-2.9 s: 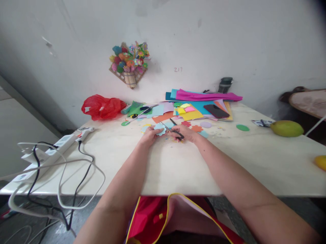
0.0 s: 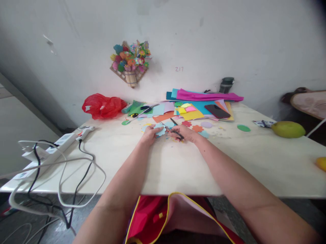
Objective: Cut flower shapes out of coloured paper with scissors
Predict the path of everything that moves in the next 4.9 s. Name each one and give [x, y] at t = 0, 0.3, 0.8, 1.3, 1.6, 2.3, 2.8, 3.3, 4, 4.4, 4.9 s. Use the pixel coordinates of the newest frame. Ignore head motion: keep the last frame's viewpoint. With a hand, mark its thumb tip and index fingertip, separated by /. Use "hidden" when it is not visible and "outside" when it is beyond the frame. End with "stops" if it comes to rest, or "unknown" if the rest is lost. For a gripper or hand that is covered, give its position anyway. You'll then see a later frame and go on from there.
right hand: [167, 137]/[170, 135] [168, 136]/[171, 136] [169, 133]/[171, 129] [170, 133]/[170, 128] [170, 135]/[170, 130] [168, 135]/[172, 136] stops

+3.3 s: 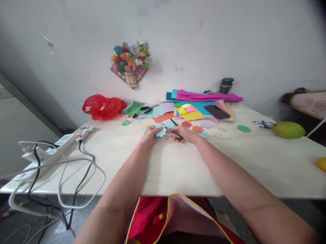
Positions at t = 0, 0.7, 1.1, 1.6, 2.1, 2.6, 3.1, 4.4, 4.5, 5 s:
black-handled scissors: [172, 131] [172, 132] [172, 131] [172, 131] [172, 131] [172, 130] [175, 127] [176, 123] [176, 123] [173, 125]
light blue paper flower: [160, 130] [160, 130] [160, 130] [160, 130] [161, 130] [162, 130] [164, 130] [168, 128] [168, 128] [165, 127]
right hand: [167, 136]/[171, 136] [168, 138]/[170, 136] [168, 135]/[171, 136] [168, 135]/[170, 136] [167, 136]/[171, 136] [168, 135]/[172, 135] [169, 133]/[172, 131] [171, 129]/[173, 123] [172, 129]/[173, 123] [168, 133]/[169, 127]

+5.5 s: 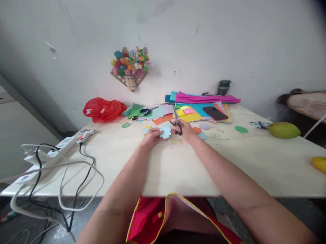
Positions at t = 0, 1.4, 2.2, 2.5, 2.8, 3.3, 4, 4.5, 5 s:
black-handled scissors: [178, 123] [175, 124] [178, 124] [179, 123] [177, 124] [174, 126] [172, 130] stops
light blue paper flower: [166, 131] [166, 132] [166, 131] [167, 129] [168, 130] [166, 130] [162, 129] [159, 128] [158, 128]
left hand: [163, 132]/[160, 133] [163, 130]/[161, 132] [163, 131]/[163, 130] [161, 130]/[163, 128] [165, 133]/[164, 128] [165, 133]/[163, 132] [162, 129]/[160, 129] stops
right hand: [172, 127]/[174, 123] [171, 130]/[171, 124] [172, 127]/[174, 123] [172, 126]/[175, 123] [172, 128]/[174, 124] [169, 131]/[171, 125] [169, 135]/[169, 134] [170, 136]/[170, 137] [169, 135]/[172, 137]

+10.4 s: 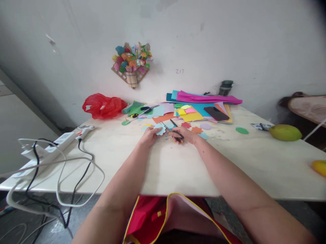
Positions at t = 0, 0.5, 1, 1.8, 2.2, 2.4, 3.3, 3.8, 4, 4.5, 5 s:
left hand: [162, 129]/[163, 128] [163, 128]/[163, 128] [163, 128]/[163, 128] [163, 127]/[160, 128] [165, 129]/[163, 129] [166, 131]/[164, 130] [162, 128]/[159, 127] [167, 135]/[166, 131] [167, 135]/[166, 132] [164, 128]/[162, 126] [160, 126]/[159, 124]
right hand: [169, 135]/[173, 137] [169, 133]/[172, 136] [167, 133]/[171, 135] [166, 133]/[169, 136] [167, 133]/[170, 129] [167, 132]/[170, 128] [167, 136]/[169, 135] [169, 133]/[170, 127] [170, 133]/[170, 127] [168, 132]/[170, 129] [167, 134]/[171, 136]

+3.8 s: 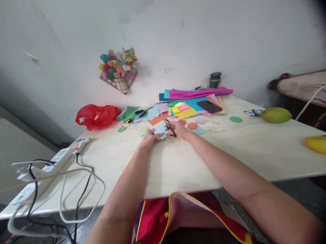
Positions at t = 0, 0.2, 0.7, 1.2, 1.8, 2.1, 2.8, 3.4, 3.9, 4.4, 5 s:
light blue paper flower: [160, 130] [161, 131] [158, 127] [153, 127] [153, 127] [154, 128] [151, 127] [151, 127] [153, 128] stops
left hand: [164, 135]/[162, 132] [164, 135]/[163, 133] [159, 129]/[158, 127] [155, 127]/[154, 126] [155, 128]/[155, 127] [155, 128]/[155, 127] [154, 127]/[153, 126] [153, 127]/[152, 125] [155, 128]/[154, 127] stops
right hand: [165, 133]/[165, 127] [166, 133]/[165, 127] [164, 132]/[166, 129] [163, 134]/[168, 136] stops

